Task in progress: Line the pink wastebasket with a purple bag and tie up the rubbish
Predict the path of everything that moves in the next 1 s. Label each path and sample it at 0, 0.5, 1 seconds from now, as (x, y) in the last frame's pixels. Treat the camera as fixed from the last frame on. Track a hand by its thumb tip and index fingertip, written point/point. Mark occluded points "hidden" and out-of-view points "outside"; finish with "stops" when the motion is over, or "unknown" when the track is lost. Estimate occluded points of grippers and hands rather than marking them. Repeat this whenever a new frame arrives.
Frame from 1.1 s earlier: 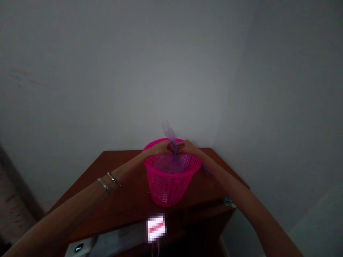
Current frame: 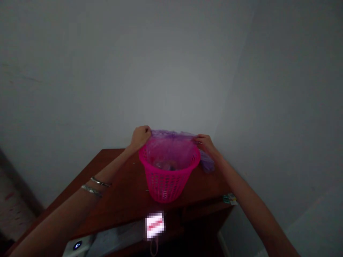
left hand: (149, 132)/(152, 134) (143, 119)/(143, 123) (137, 133)/(132, 129)
right hand: (193, 139)/(193, 140) (197, 128)/(198, 130) (202, 145)/(202, 140)

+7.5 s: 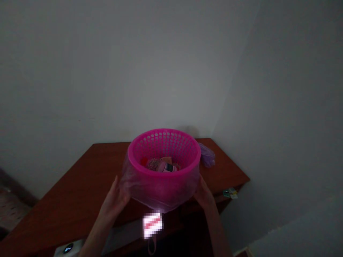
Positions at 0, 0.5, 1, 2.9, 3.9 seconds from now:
purple plastic bag of rubbish: (162, 171) (163, 172) (161, 174) (165, 146) (165, 153)
left hand: (127, 179)/(127, 178) (119, 194)/(118, 190) (116, 188)/(101, 186) (141, 114)/(136, 115) (134, 112)/(142, 111)
right hand: (199, 182)/(196, 176) (204, 187)/(204, 184) (199, 181)/(205, 174) (207, 129)/(202, 123) (207, 132)/(199, 124)

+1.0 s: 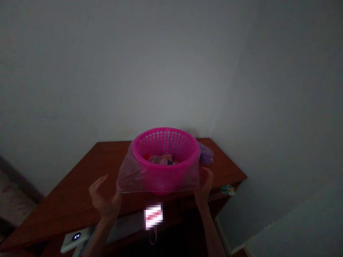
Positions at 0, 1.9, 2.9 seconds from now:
purple plastic bag of rubbish: (162, 168) (165, 143) (165, 148)
left hand: (121, 181)/(107, 177) (143, 114)/(138, 114) (137, 111)/(144, 110)
right hand: (197, 175)/(203, 169) (205, 128)/(201, 122) (204, 129)/(197, 122)

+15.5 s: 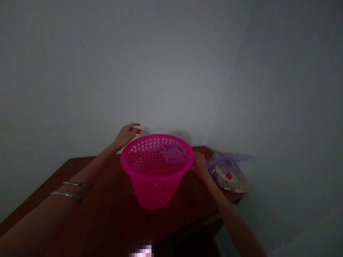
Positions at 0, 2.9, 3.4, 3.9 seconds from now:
empty purple plastic bag: (206, 165) (161, 141) (160, 145) (159, 151)
left hand: (140, 129)/(142, 126) (133, 114)/(137, 121) (140, 127)/(144, 130) (126, 132)/(129, 137)
right hand: (193, 167)/(192, 160) (186, 118)/(182, 124) (182, 124)/(180, 133) (189, 135)/(186, 137)

